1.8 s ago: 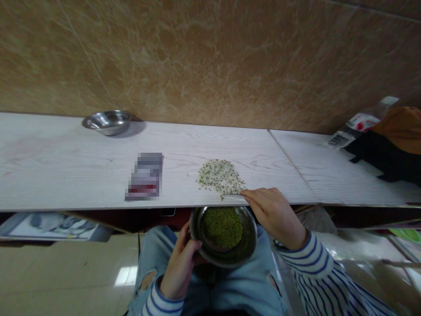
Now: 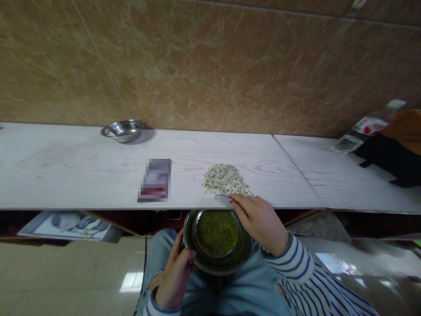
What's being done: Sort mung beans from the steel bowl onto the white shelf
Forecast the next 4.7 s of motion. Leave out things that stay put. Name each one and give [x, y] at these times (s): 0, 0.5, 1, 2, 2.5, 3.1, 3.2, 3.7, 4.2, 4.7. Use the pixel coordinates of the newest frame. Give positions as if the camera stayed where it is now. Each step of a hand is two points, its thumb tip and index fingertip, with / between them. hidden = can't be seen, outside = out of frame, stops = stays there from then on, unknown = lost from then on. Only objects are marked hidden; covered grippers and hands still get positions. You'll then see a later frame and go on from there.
steel bowl of mung beans: [218, 240] [210, 237] [203, 237] [206, 235] [205, 232] [212, 228] [213, 226] [209, 235] [212, 232] [216, 225]
small metal knife: [224, 199] [219, 189] [209, 180] [204, 171] [208, 187] [204, 183] [206, 181] [220, 180] [203, 185] [207, 192]
pile of mixed mung beans and rice: [224, 179] [224, 179] [215, 175] [219, 183] [216, 178] [213, 186] [214, 184] [219, 179] [213, 180] [219, 176]
left hand: [193, 248]/[189, 226] [183, 246]/[180, 225] [178, 246]/[175, 226] [180, 240]/[179, 223] [180, 232]/[180, 215] [192, 237]/[188, 224] [194, 241]/[187, 225] [187, 243]/[186, 222] [190, 244]/[187, 224] [194, 230]/[191, 215]
right hand: [235, 205]/[229, 198] [229, 196]/[225, 188] [217, 180]/[213, 178] [215, 165]/[212, 167] [220, 179]/[213, 182] [218, 179]/[211, 181] [218, 180]/[211, 181] [229, 181]/[220, 181] [215, 180]/[208, 181] [218, 185]/[212, 188]

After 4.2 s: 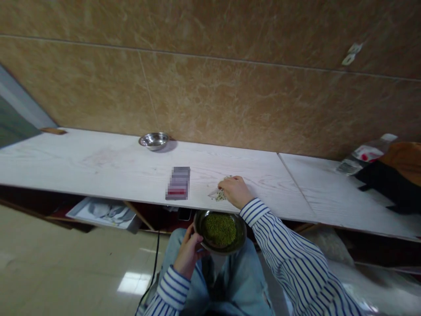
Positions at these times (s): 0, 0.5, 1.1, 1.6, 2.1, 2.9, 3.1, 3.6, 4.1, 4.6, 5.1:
small metal knife: [214, 192] [218, 198] [229, 190] [224, 201] [224, 202] [223, 203] [217, 203] [214, 207] [223, 201] [237, 196] [229, 200]
pile of mixed mung beans and rice: [223, 189] [228, 186] [230, 188] [232, 188] stops
left hand: [203, 237]/[200, 223] [206, 227]/[203, 216] [207, 227]/[205, 216] [201, 232]/[198, 218] [200, 232]/[198, 217] [201, 232]/[198, 217] [198, 232]/[196, 218] [199, 231]/[197, 218] [197, 238]/[196, 220] [199, 244]/[198, 226] [201, 242]/[201, 228]
right hand: [224, 189]/[219, 190] [227, 194]/[222, 196] [239, 191]/[233, 190] [232, 208]/[228, 201] [233, 209]/[228, 202] [231, 210]/[227, 202] [227, 208]/[222, 202] [224, 212]/[218, 206] [232, 206]/[227, 200] [245, 201]/[242, 196] [239, 206]/[234, 201]

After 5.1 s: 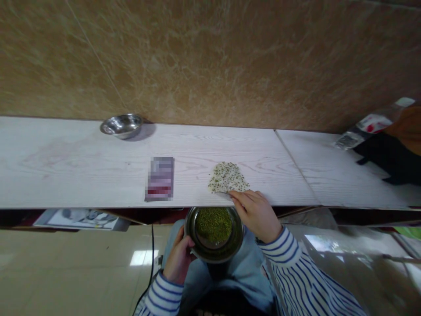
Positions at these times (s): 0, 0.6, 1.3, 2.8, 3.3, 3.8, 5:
small metal knife: [224, 194] [213, 192] [220, 177] [223, 181] [224, 187] [223, 188] [236, 193]
pile of mixed mung beans and rice: [228, 178] [228, 176] [224, 169] [224, 172] [226, 174] stops
left hand: [194, 242]/[193, 225] [194, 242]/[192, 222] [197, 242]/[194, 222] [198, 249]/[197, 226] [197, 247]/[196, 226] [203, 248]/[199, 226] [202, 245]/[199, 223]
right hand: [235, 200]/[229, 194] [222, 198]/[217, 191] [229, 180]/[225, 174] [233, 183]/[227, 181] [234, 191]/[227, 187] [235, 194]/[229, 190] [246, 201]/[240, 196]

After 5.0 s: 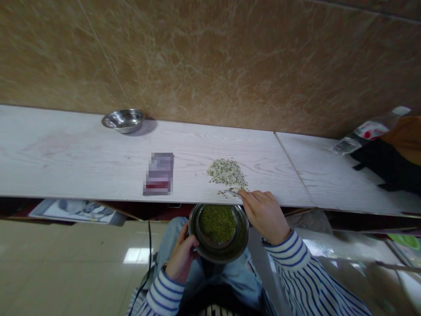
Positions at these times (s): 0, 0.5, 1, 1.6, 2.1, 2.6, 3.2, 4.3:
small metal knife: [234, 191] [235, 197] [229, 194] [226, 194] [224, 195] [222, 199] [223, 199] [221, 181]
left hand: [198, 241]/[196, 220] [199, 241]/[197, 221] [197, 241]/[195, 219] [197, 240]/[194, 219] [196, 240]/[195, 219] [198, 240]/[197, 219] [197, 241]/[195, 219] [190, 237]/[188, 215]
right hand: [244, 200]/[238, 194] [245, 204]/[240, 197] [241, 201]/[235, 195] [238, 199]/[233, 195] [235, 201]/[229, 197] [234, 204]/[227, 199] [235, 206]/[229, 198] [227, 189]/[225, 181]

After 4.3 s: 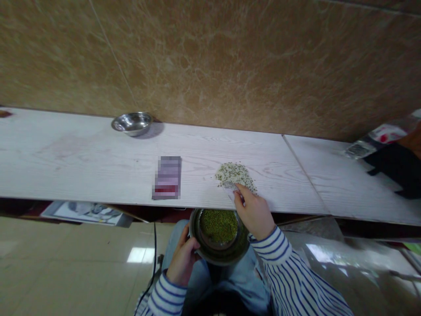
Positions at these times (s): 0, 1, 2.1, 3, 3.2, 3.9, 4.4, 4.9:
steel bowl of mung beans: [220, 233] [215, 232] [205, 228] [203, 227] [203, 227] [216, 236] [232, 240] [235, 236]
small metal knife: [230, 186] [223, 184] [211, 179] [203, 195] [198, 200] [230, 209] [259, 207] [242, 191]
left hand: [199, 243]/[196, 220] [195, 241]/[193, 219] [184, 236]/[183, 214] [182, 237]/[181, 215] [182, 237]/[182, 215] [195, 248]/[195, 224] [211, 246]/[208, 223] [214, 239]/[210, 219]
right hand: [237, 194]/[234, 186] [230, 191]/[227, 182] [221, 182]/[216, 176] [214, 198]/[207, 192] [210, 204]/[203, 198] [242, 218]/[236, 208] [274, 211]/[265, 207] [253, 189]/[245, 188]

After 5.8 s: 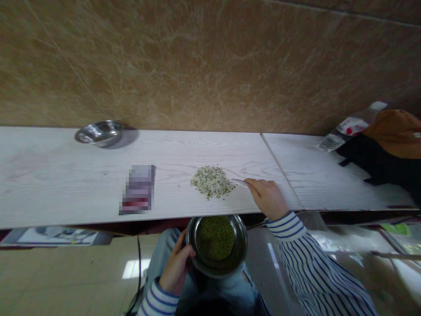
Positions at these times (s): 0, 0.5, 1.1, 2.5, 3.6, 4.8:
small metal knife: [239, 181] [247, 193] [244, 199] [239, 197] [235, 202] [227, 201]
right hand: [250, 185]/[244, 181] [258, 198]/[252, 192] [255, 205]/[249, 199] [249, 203]/[244, 197] [247, 208]/[241, 201] [239, 204]/[233, 199]

